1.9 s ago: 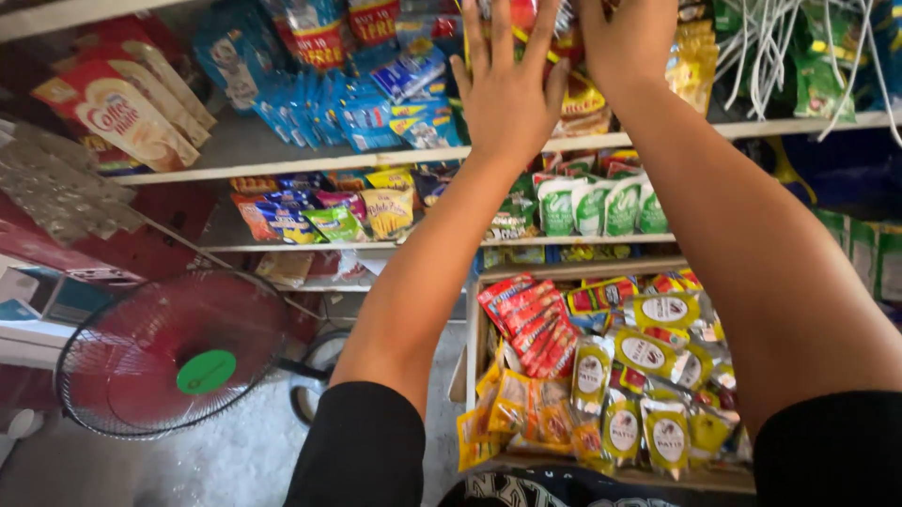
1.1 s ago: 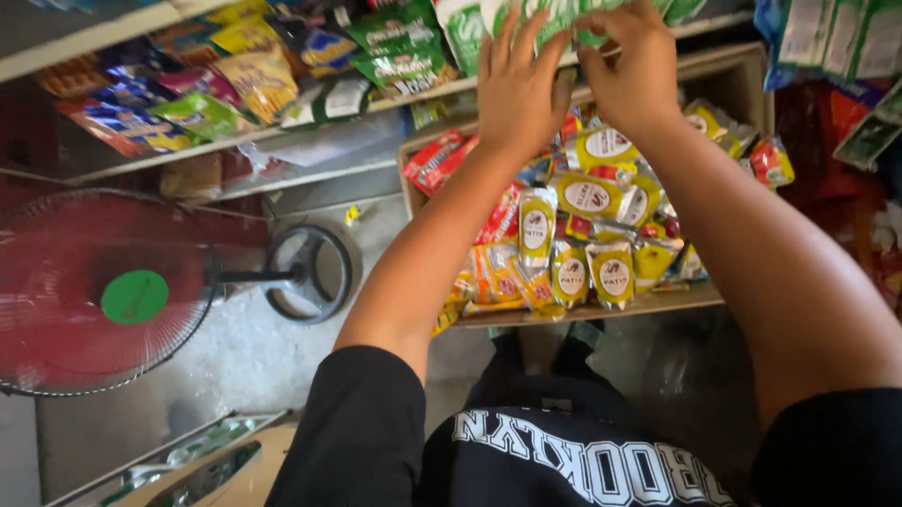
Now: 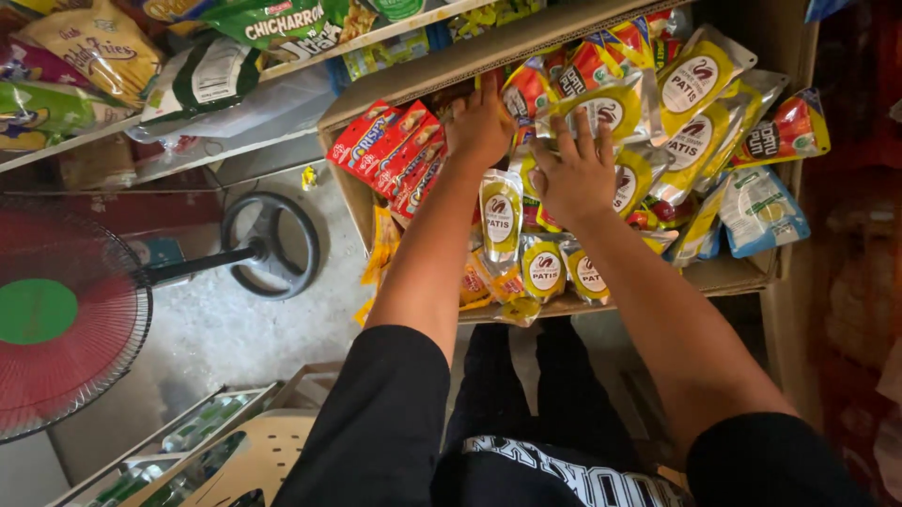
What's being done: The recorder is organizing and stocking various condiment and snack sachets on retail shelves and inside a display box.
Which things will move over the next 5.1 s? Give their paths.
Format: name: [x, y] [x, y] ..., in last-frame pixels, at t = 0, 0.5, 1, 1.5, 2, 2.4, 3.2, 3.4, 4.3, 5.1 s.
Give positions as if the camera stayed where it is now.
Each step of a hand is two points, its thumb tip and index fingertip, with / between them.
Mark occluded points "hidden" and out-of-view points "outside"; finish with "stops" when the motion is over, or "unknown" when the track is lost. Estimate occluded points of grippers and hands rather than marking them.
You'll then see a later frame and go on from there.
red and yellow Datu Puti pouch: hidden [514, 145] [434, 202] hidden hidden hidden hidden hidden hidden hidden
left hand: [513, 126]/[490, 78] [526, 145]/[505, 127] [454, 149]/[449, 120] unknown
right hand: [535, 172]/[534, 139] [539, 167]/[544, 134] [468, 104]/[462, 105] unknown

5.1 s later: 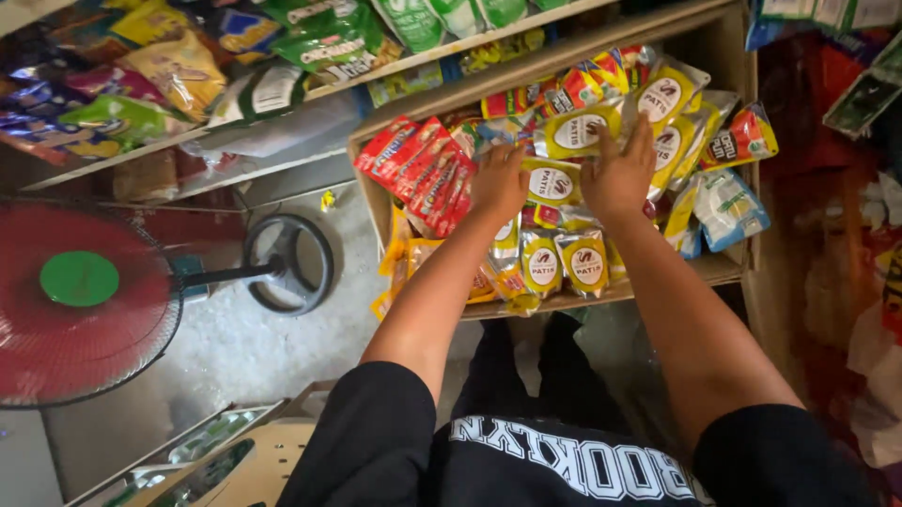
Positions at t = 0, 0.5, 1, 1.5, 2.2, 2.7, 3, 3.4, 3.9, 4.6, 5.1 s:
red and yellow Datu Puti pouch: hidden hidden [570, 154] [578, 162] [513, 114] hidden hidden hidden hidden hidden hidden
gold Patis pouch: [581, 131] [546, 150] [495, 110] [490, 138] stops
left hand: [525, 174]/[523, 146] [530, 179]/[521, 131] [496, 141]/[474, 101] [559, 168]/[561, 163] [486, 87]/[474, 78] unknown
right hand: [584, 166]/[598, 131] [554, 212]/[554, 180] [570, 183]/[570, 153] [597, 175]/[600, 145] [548, 58]/[544, 59] unknown

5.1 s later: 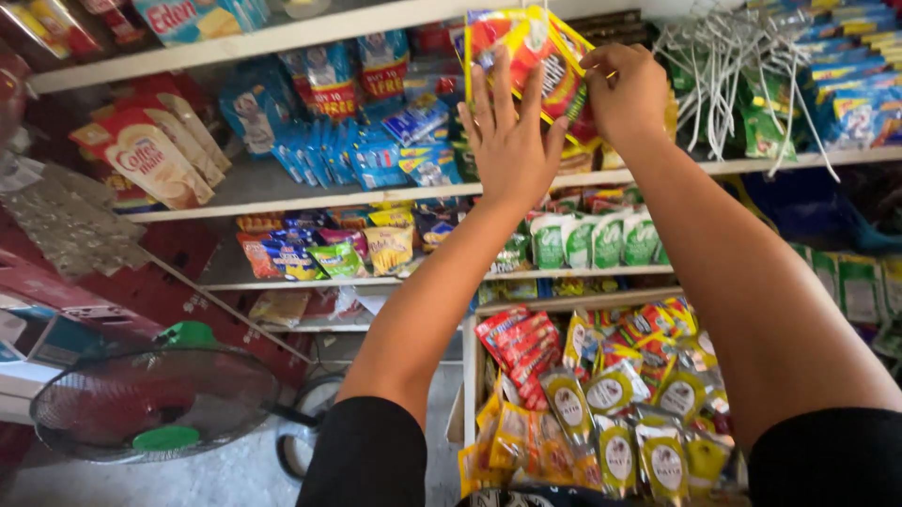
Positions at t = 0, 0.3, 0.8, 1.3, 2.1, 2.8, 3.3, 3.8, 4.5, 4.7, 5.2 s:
red and yellow Datu Puti pouch: [547, 76] [566, 122] [566, 122] [566, 122] [566, 122] [566, 122] [566, 122] hidden hidden hidden hidden
red and yellow Datu Puti pouch: hidden hidden hidden hidden [641, 407] [628, 364] [597, 215] [549, 73] [532, 73] [522, 63] [535, 52]
gold Patis pouch: [610, 390] [610, 390] [610, 390] [619, 399] stops
left hand: [562, 121]/[541, 65] [606, 196]/[606, 150] [653, 316]/[659, 298] [618, 384]/[611, 366] [628, 394]/[619, 389] [614, 331]/[608, 324] [583, 155]/[578, 155] outside outside outside [519, 52]/[527, 5]
right hand: [593, 75]/[589, 65] [626, 135]/[625, 130] [671, 296]/[669, 301] [662, 394]/[658, 392] [652, 408]/[647, 396] [629, 341]/[627, 336] [588, 159]/[581, 159] outside [541, 20]/[547, 3] [531, 58]/[534, 5] [530, 86]/[545, 3]

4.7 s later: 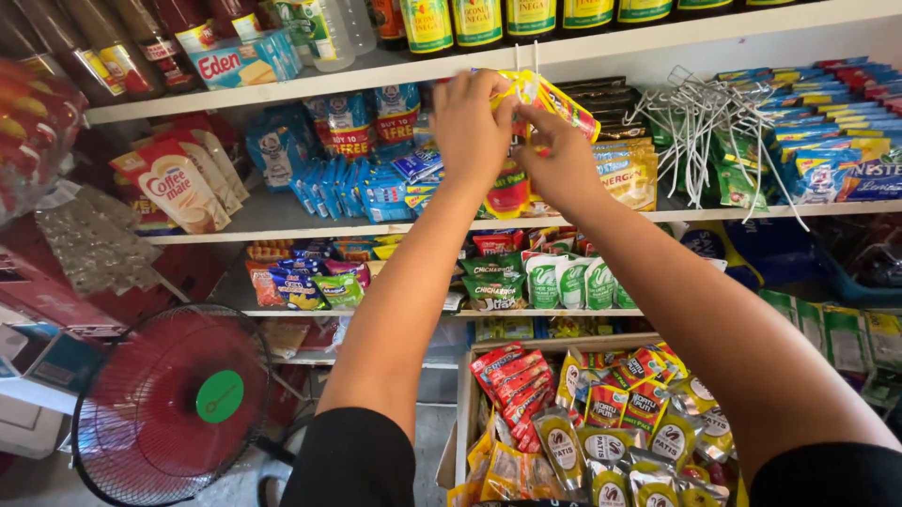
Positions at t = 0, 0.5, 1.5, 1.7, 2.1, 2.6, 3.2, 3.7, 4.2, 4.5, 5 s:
red and yellow Datu Puti pouch: [510, 152] [522, 143] [523, 209] [523, 209] [523, 209] [523, 209] [523, 209] [523, 209] [523, 209] [523, 209] hidden
red and yellow Datu Puti pouch: [605, 407] [605, 407] [605, 407] [605, 407] [596, 425] [587, 442] [607, 458] [631, 444] [614, 370] [577, 255] [519, 131]
left hand: [512, 98]/[503, 87] [511, 140]/[517, 106] [576, 272]/[591, 244] [612, 341]/[628, 314] [632, 440]/[637, 412] [588, 463]/[572, 430] [610, 460]/[591, 444] [631, 426]/[627, 417] [611, 332]/[608, 327] [564, 204]/[561, 198] [512, 41]/[500, 39]
right hand: [518, 147]/[522, 108] [518, 168]/[531, 107] [586, 301]/[582, 256] [624, 360]/[614, 324] [651, 460]/[644, 423] [619, 493]/[616, 455] [628, 463]/[634, 447] [641, 431]/[637, 429] [618, 336]/[615, 331] [579, 202]/[573, 196] [531, 51]/[524, 39]

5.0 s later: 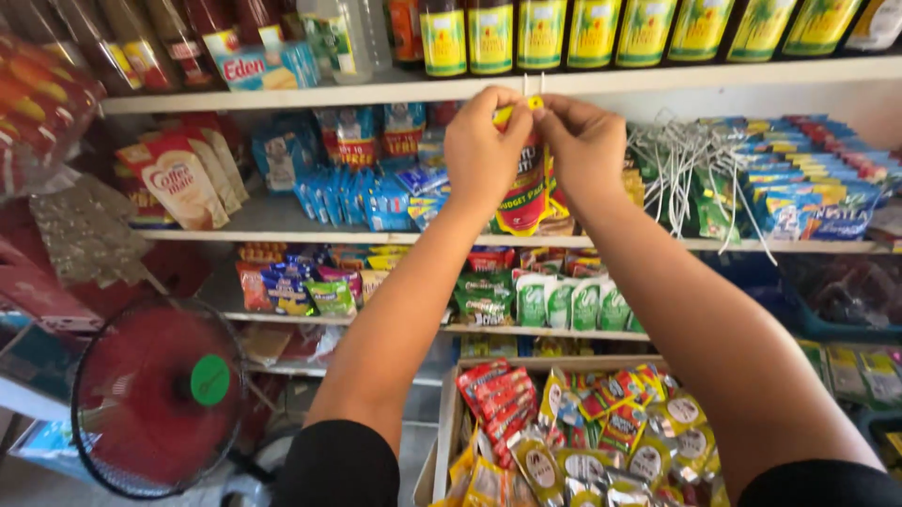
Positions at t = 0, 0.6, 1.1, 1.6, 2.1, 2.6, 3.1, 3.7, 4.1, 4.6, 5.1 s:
red and yellow Datu Puti pouch: [524, 172] [523, 171] [525, 171] [523, 172] [531, 164] [535, 160] [525, 216] stops
red and yellow Datu Puti pouch: [622, 427] [622, 427] [622, 427] [622, 427] [622, 427] [622, 427] [622, 427] [622, 427] [622, 427] [642, 433] [636, 416]
left hand: [526, 105]/[516, 103] [523, 110]/[515, 114] [524, 105]/[519, 106] [527, 115]/[520, 115] [529, 146]/[527, 127] [534, 195]/[535, 168] [618, 356]/[626, 341] [603, 471]/[601, 449] [606, 450]/[583, 398] [607, 491]/[606, 450] [623, 460]/[604, 412]
right hand: [539, 112]/[534, 102] [539, 117]/[535, 112] [541, 110]/[539, 104] [551, 139]/[558, 114] [515, 198]/[523, 149] [528, 234]/[530, 191] [625, 374]/[621, 358] [642, 492]/[638, 467] [633, 493]/[629, 458] [633, 478]/[635, 476] [637, 438]/[633, 446]

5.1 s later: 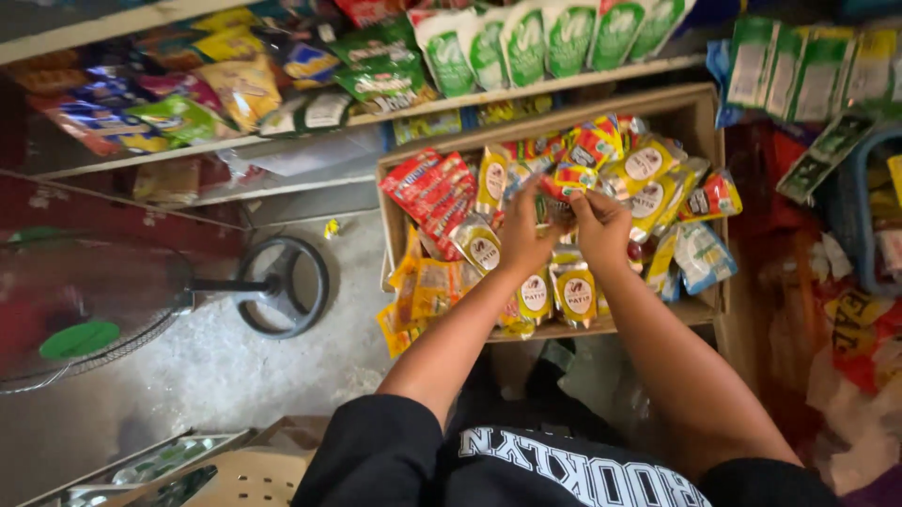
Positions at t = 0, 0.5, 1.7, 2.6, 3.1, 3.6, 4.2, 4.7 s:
red and yellow Datu Puti pouch: [564, 194] [463, 169] outside outside outside outside outside hidden
left hand: [556, 224]/[537, 176] [456, 108]/[451, 98] unknown
right hand: [575, 195]/[571, 202] [483, 107]/[482, 107] unknown

